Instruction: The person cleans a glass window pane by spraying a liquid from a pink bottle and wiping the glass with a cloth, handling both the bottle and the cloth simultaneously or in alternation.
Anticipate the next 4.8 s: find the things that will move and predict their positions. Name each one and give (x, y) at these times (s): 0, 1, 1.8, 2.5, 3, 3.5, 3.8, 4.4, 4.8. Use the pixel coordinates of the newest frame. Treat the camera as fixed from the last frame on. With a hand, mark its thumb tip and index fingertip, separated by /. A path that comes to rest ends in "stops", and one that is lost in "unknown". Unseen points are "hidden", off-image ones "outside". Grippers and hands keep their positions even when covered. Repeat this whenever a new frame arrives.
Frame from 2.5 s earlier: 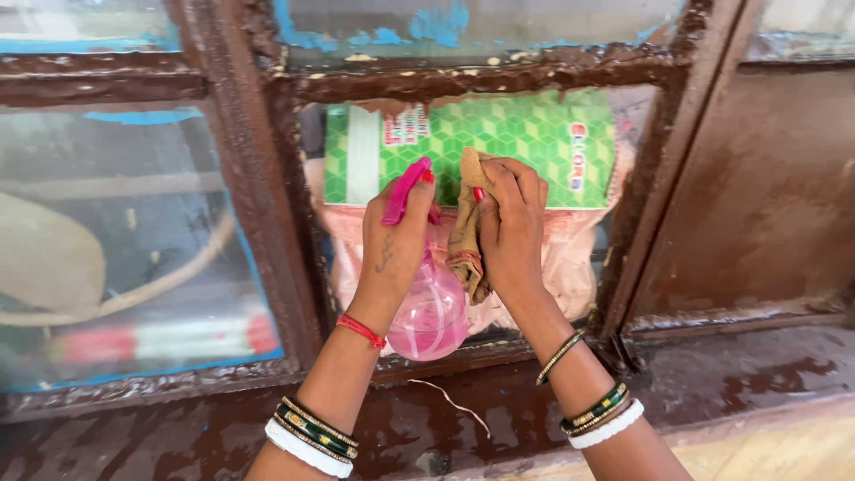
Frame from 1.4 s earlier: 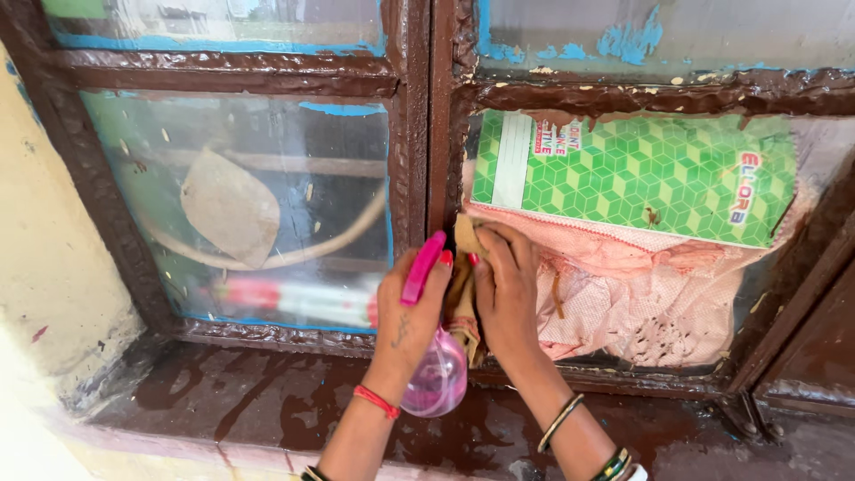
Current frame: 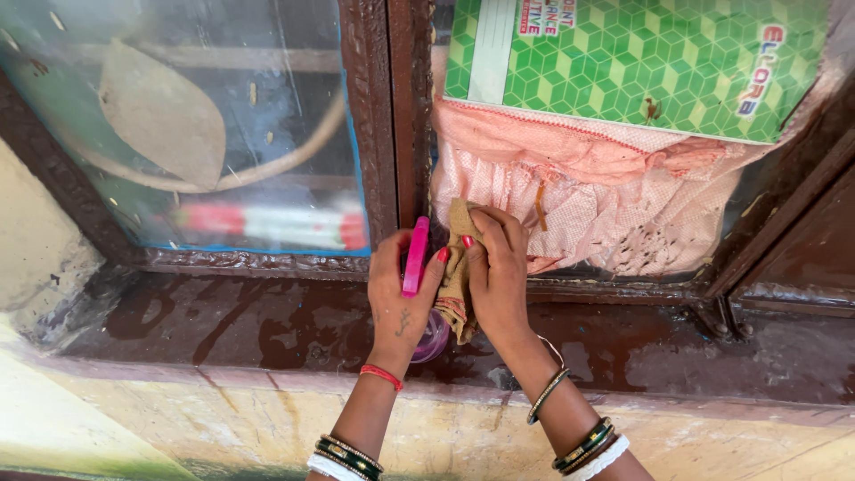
tan cloth: (458, 271) (494, 174) outside outside outside outside outside outside outside
left hand: (443, 255)/(414, 233) (458, 203)/(401, 113) outside outside outside outside outside outside outside
right hand: (476, 245)/(475, 215) (514, 149)/(520, 107) outside outside outside outside outside outside outside

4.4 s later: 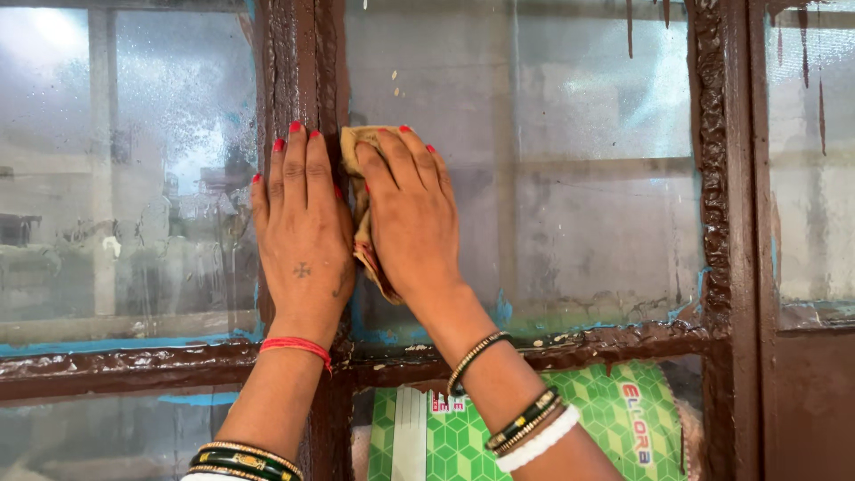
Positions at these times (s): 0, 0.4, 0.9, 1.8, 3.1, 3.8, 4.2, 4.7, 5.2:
tan cloth: (366, 207) (462, 171) (491, 183) (499, 236) (673, 224) (658, 225) (639, 275) (599, 305) (614, 344)
left hand: (333, 196)/(315, 135) (331, 201)/(313, 139) (361, 206)/(350, 147) (383, 210)/(356, 156) (552, 220)/(536, 170) (553, 225)/(540, 175) (550, 241)/(542, 190) (563, 264)/(546, 210) (561, 324)/(544, 272)
right hand: (395, 181)/(386, 145) (477, 135)/(482, 104) (493, 157)/(485, 128) (508, 218)/(503, 185) (684, 194)/(689, 165) (670, 199)/(677, 169) (644, 256)/(640, 226) (606, 294)/(606, 258) (629, 320)/(632, 284)

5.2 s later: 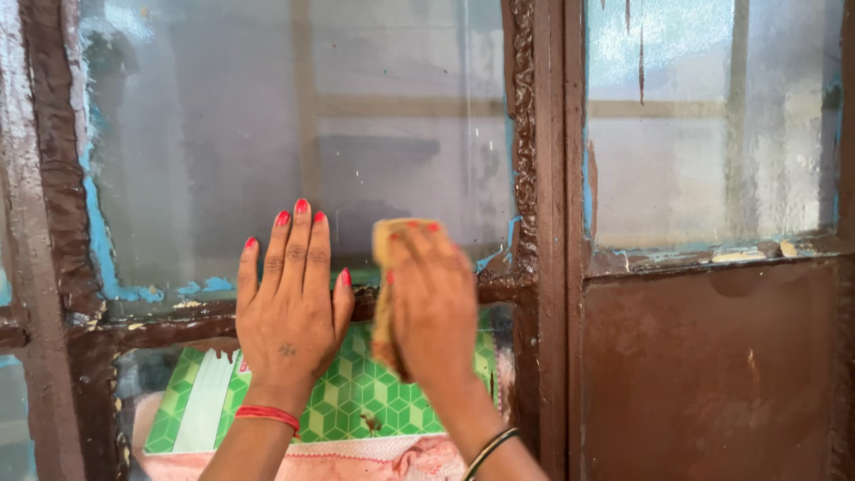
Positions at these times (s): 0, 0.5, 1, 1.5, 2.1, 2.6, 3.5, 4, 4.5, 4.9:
tan cloth: (391, 291) (472, 295) (528, 338) (535, 244) (534, 228) (534, 185) (529, 170) (532, 131) (536, 156) (548, 199)
left hand: (340, 273)/(317, 217) (339, 284)/(318, 231) (354, 286)/(338, 232) (543, 217)/(511, 162) (552, 185)/(520, 135) (548, 137)/(515, 89) (536, 141)/(499, 94) (535, 138)/(500, 93) (545, 172)/(512, 129) (561, 182)/(521, 138)
right hand: (411, 267)/(412, 230) (487, 268)/(495, 240) (541, 318)/(541, 289) (552, 223)/(547, 181) (540, 199)/(539, 162) (539, 146)/(537, 112) (544, 143)/(537, 95) (536, 102)/(543, 61) (547, 121)/(549, 79) (555, 172)/(561, 131)

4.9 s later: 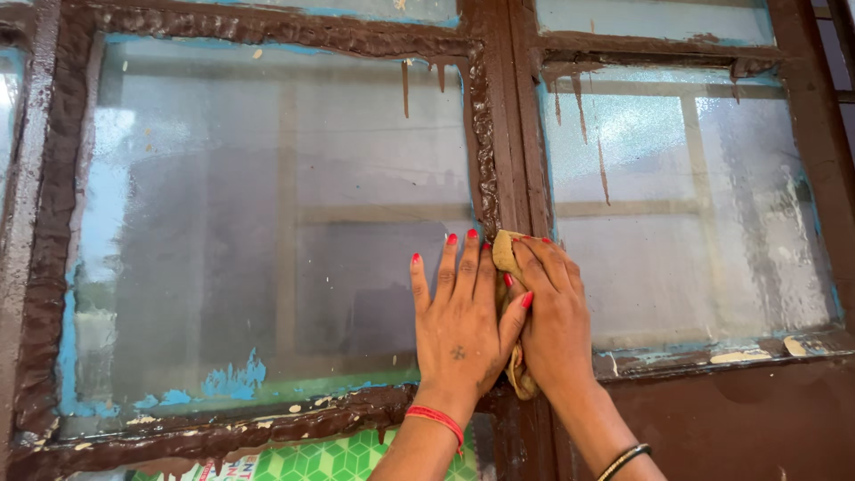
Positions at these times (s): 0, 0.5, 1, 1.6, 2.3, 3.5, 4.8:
tan cloth: (512, 307) (518, 313) (521, 359) (517, 424) outside outside outside
left hand: (522, 291)/(481, 248) (529, 317)/(489, 268) (532, 367)/(491, 310) (526, 441)/(474, 366) outside/(412, 445) outside outside
right hand: (517, 279)/(519, 241) (519, 287)/(524, 252) (525, 327)/(531, 292) (520, 393)/(523, 356) outside/(444, 448) outside outside

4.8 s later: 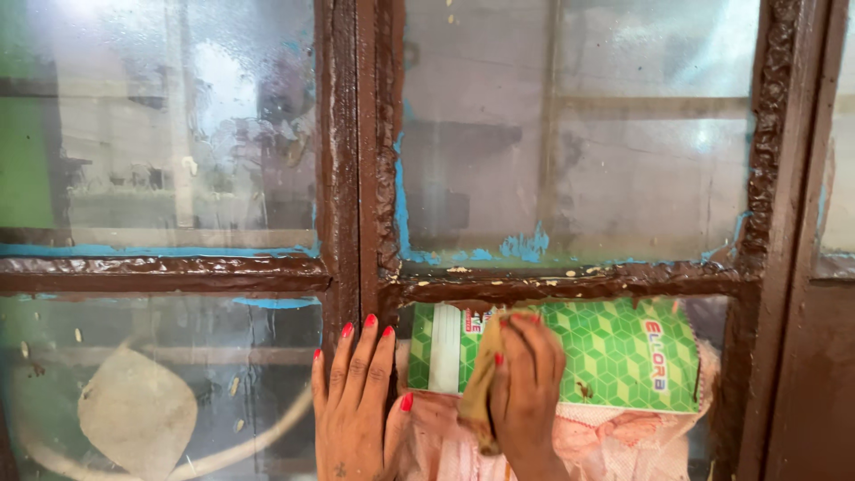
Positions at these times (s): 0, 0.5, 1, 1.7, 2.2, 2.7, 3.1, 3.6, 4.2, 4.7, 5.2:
tan cloth: (485, 379) (408, 403) (353, 397) (305, 346) (277, 296) (282, 287) (286, 280) (267, 287) (239, 279) (249, 271) (197, 266)
left hand: (412, 395)/(384, 330) (376, 413)/(350, 352) (341, 408)/(318, 346) (303, 305)/(300, 278) (249, 288)/(234, 273) (321, 316)/(303, 259) (317, 309)/(287, 278) (291, 312)/(266, 271) (260, 305)/(239, 258) (260, 292)/(247, 242) (208, 288)/(190, 240)
right hand: (498, 361)/(500, 340) (420, 389)/(409, 361) (367, 382)/(355, 348) (308, 294)/(301, 254) (307, 263)/(300, 235) (311, 263)/(308, 237) (314, 265)/(311, 240) (313, 278)/(311, 258) (314, 279)/(310, 257) (291, 265)/(292, 231) (240, 287)/(245, 242)

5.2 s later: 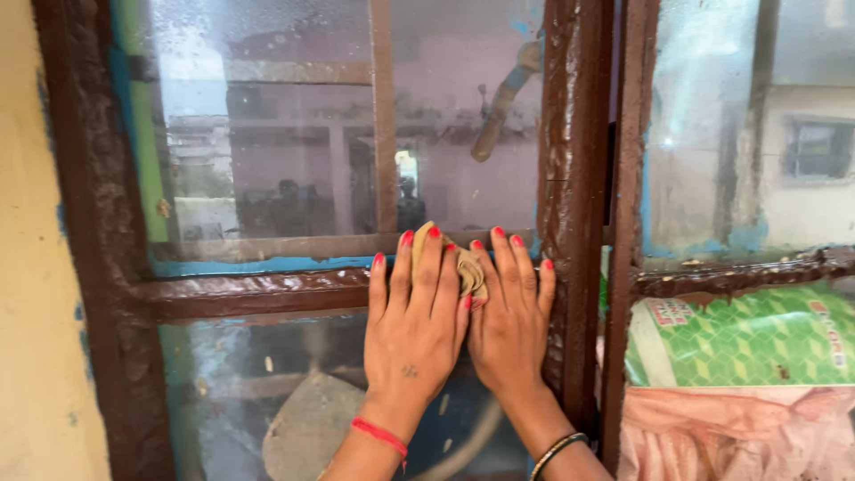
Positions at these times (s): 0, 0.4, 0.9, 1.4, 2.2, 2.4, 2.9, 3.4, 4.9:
tan cloth: (449, 274) (317, 293) (332, 288) (403, 258) (266, 277) (290, 259) (318, 281) (194, 292) (289, 249)
left hand: (460, 297)/(443, 245) (335, 298)/(298, 260) (347, 295)/(313, 257) (424, 278)/(392, 236) (278, 272)/(245, 240) (313, 267)/(270, 227) (312, 275)/(309, 247) (181, 285)/(159, 254) (224, 279)/(193, 224)
right hand: (475, 294)/(481, 244) (466, 296)/(478, 249) (465, 298)/(478, 253) (440, 278)/(445, 233) (427, 285)/(438, 239) (408, 290)/(429, 239) (327, 311)/(330, 252) (308, 324)/(311, 272) (266, 263)/(276, 200)

